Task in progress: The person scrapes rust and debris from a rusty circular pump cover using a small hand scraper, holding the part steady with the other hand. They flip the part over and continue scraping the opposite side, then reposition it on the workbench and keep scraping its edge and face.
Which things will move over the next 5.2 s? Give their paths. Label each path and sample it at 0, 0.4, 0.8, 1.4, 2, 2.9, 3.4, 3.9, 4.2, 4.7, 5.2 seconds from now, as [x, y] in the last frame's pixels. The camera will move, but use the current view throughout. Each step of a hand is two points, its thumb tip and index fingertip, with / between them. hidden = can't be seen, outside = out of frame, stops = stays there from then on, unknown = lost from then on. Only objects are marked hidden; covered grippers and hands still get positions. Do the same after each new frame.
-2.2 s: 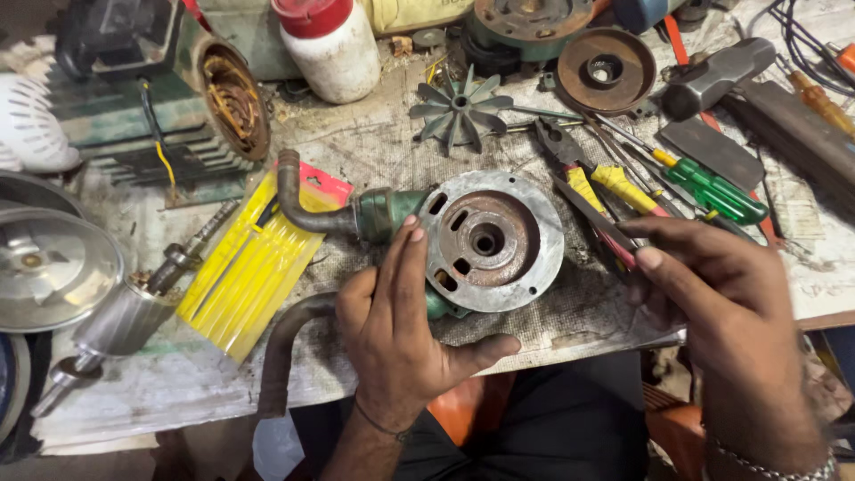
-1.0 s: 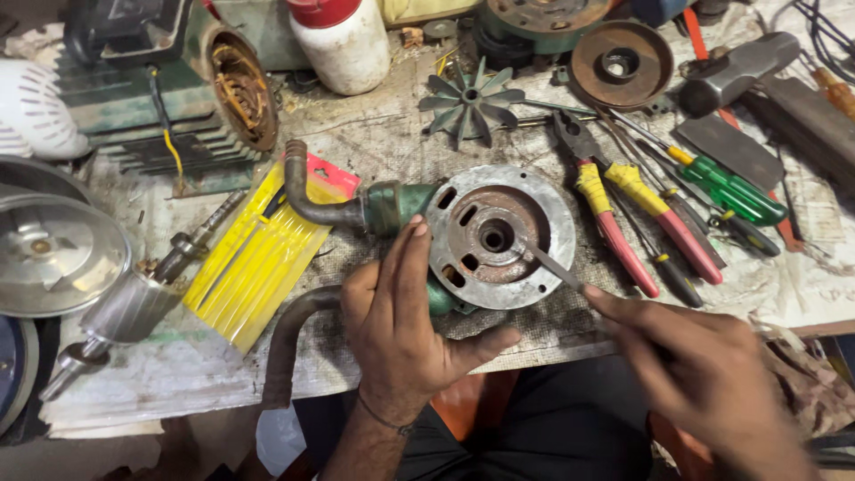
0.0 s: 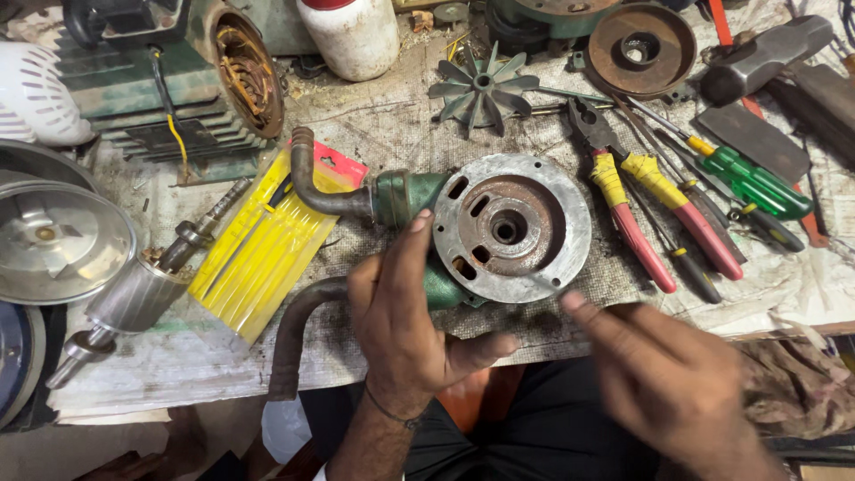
rusty circular pump cover: [561, 8] [561, 8] [561, 8] [561, 8] [561, 8] [561, 8] [561, 8] [561, 8] [561, 8] outside outside
thin flat metal scraper blade: [548, 287] [582, 277] [615, 248] [532, 281] [547, 262] [483, 245] [506, 252] [528, 203] [692, 94] hidden hidden
left hand: [516, 346]/[418, 226] [505, 352]/[401, 234] [504, 347]/[403, 236] [508, 337]/[408, 231] [507, 333]/[412, 230] [509, 333]/[410, 227] [512, 332]/[409, 224] [512, 328]/[408, 229] [524, 289]/[443, 231] [497, 285]/[438, 253] [521, 301]/[440, 256]
right hand: [605, 328]/[576, 290] [633, 330]/[607, 286] [666, 310]/[652, 262] [623, 345]/[577, 289] [641, 309]/[601, 276] [554, 304]/[529, 255] [588, 309]/[537, 250] [607, 260]/[555, 204] [731, 155]/[704, 112] [549, 64]/outside [537, 38]/outside

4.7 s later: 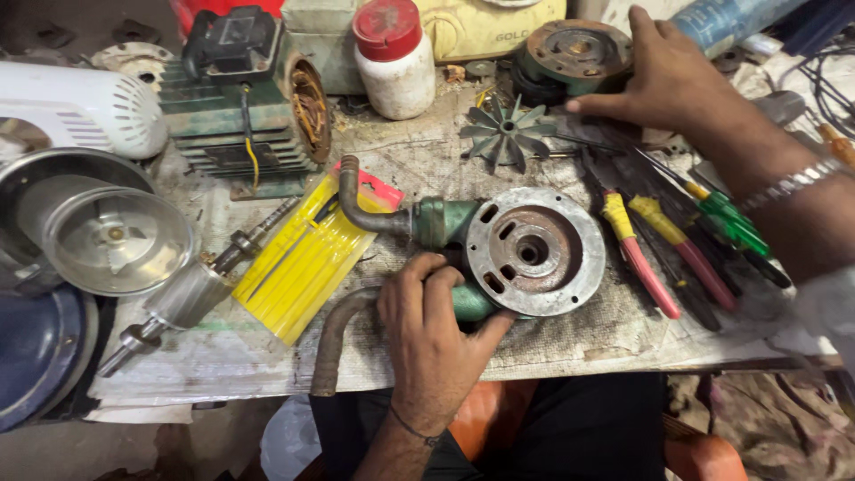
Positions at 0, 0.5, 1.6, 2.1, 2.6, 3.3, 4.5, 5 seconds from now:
rusty circular pump cover: [577, 55] [585, 40] [540, 246] [533, 254] [526, 234] [548, 241] [580, 248] [584, 244]
left hand: [510, 309]/[457, 274] [533, 324]/[459, 277] [535, 329]/[451, 264] [530, 329]/[448, 247] [528, 342]/[443, 248] [556, 327]/[475, 149] [572, 312]/[510, 145] [586, 283]/[505, 161]
right hand: [560, 115]/[627, 5] [551, 93]/outside [531, 314]/[544, 156] [530, 334]/[597, 170] [514, 332]/[601, 157] [567, 314]/[594, 140] [673, 228]/[688, 196] [666, 218]/[683, 205]

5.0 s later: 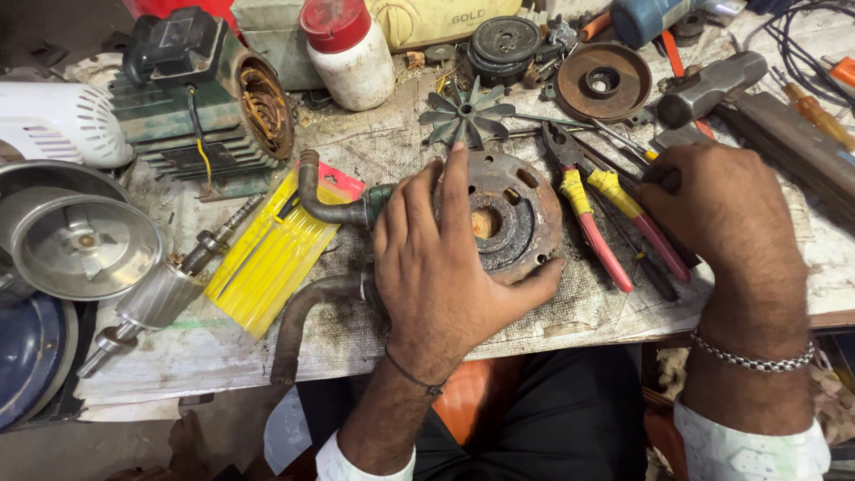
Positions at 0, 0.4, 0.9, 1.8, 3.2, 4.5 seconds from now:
thin flat metal scraper blade: hidden hidden [550, 228] [523, 260] [552, 237] [595, 218]
left hand: [552, 262]/[456, 144] [532, 295]/[466, 150] [544, 276]/[446, 161] [523, 288]/[446, 147] [533, 301]/[448, 149] [565, 266]/[554, 203]
right hand: [644, 193]/[662, 178] [641, 185]/[645, 163] [601, 280]/[590, 236] [584, 298]/[561, 261] [598, 276]/[587, 252] [609, 256]/[613, 226]

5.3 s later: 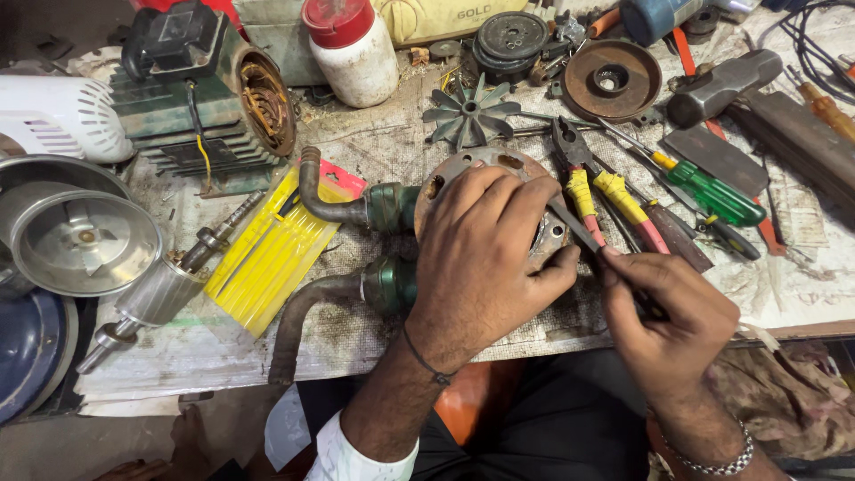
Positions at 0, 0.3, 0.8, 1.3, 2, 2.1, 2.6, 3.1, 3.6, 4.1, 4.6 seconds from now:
thin flat metal scraper blade: [578, 230] [579, 221] [564, 224] [601, 220] [621, 277] [624, 276] [618, 357] [589, 301] [565, 254] [561, 243] [563, 240]
left hand: [569, 251]/[551, 182] [569, 254]/[554, 165] [577, 271]/[551, 157] [575, 263]/[548, 203] [533, 306]/[526, 275] [535, 305]/[524, 275] [606, 333]/[594, 278] [603, 337]/[580, 282] [545, 295]/[524, 265] [551, 290]/[518, 268] [534, 304]/[507, 274]
right hand: [614, 268]/[616, 249] [608, 265]/[611, 247] [601, 271]/[600, 244] [625, 260]/[622, 224] [643, 275]/[637, 264] [617, 278]/[621, 282] [596, 306]/[622, 313] [577, 320]/[602, 294] [607, 279]/[596, 256] [601, 279]/[584, 256] [603, 281]/[583, 250]

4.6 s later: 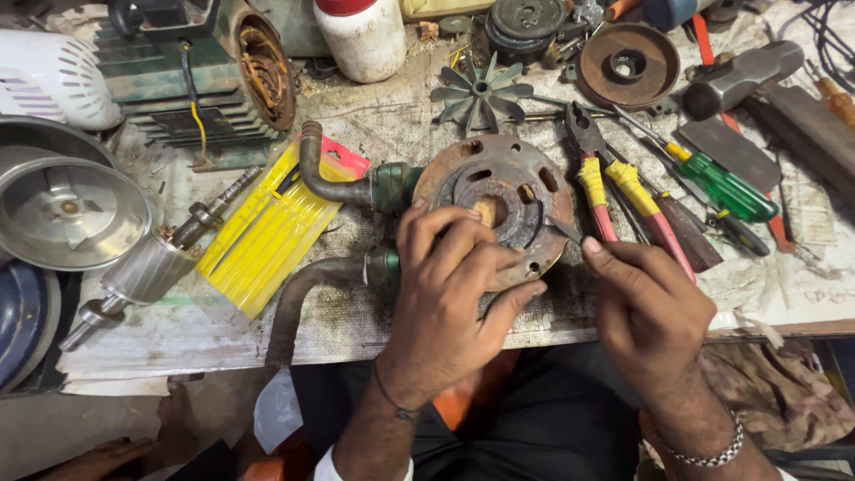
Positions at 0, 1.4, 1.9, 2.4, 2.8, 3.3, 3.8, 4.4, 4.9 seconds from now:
thin flat metal scraper blade: [568, 231] [546, 233] [559, 243] [559, 247] [552, 255] [557, 256] [578, 226] [574, 224] [552, 244]
short broken blade piece: hidden hidden hidden hidden hidden hidden [492, 254] [373, 225] [270, 200]
left hand: [537, 295]/[511, 263] [564, 288]/[500, 265] [555, 280]/[499, 265] [557, 278]/[509, 263] [550, 280]/[507, 262] [546, 281]/[508, 257] [515, 269]/[483, 244] [341, 198]/[294, 166] [463, 282]/[470, 260]
right hand: [605, 273]/[588, 242] [607, 291]/[566, 251] [624, 295]/[590, 265] [630, 300]/[593, 256] [626, 311]/[587, 265] [625, 305]/[598, 264] [626, 265]/[611, 232] [624, 271]/[604, 234] [618, 292]/[589, 246]

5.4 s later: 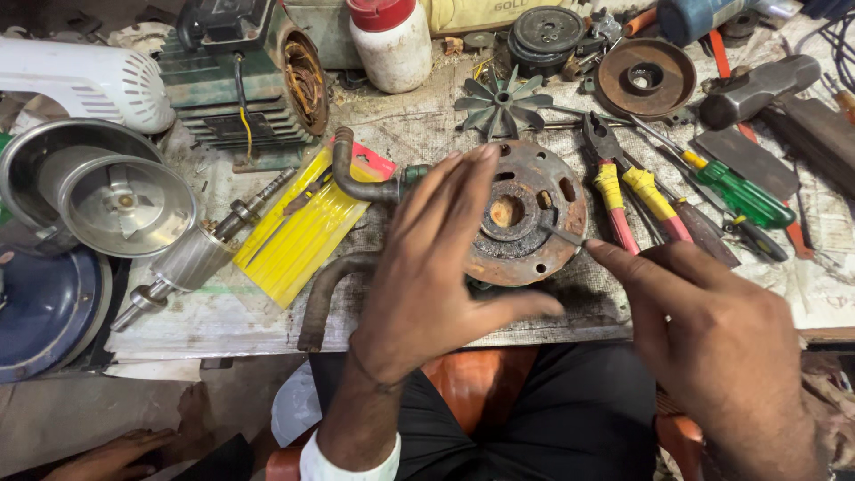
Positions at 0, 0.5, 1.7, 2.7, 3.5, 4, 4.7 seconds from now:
thin flat metal scraper blade: [564, 235] [566, 237] [574, 188] [572, 190] [568, 225] [562, 234] [550, 224]
left hand: [558, 306]/[484, 147] [572, 278]/[485, 130] [568, 274]/[494, 153] [563, 275]/[493, 156] stops
right hand: [636, 300]/[594, 254] [638, 301]/[600, 261] [627, 245]/[600, 212] [625, 246]/[596, 222] [615, 265]/[589, 245] [615, 257]/[578, 223] [614, 257]/[583, 229]

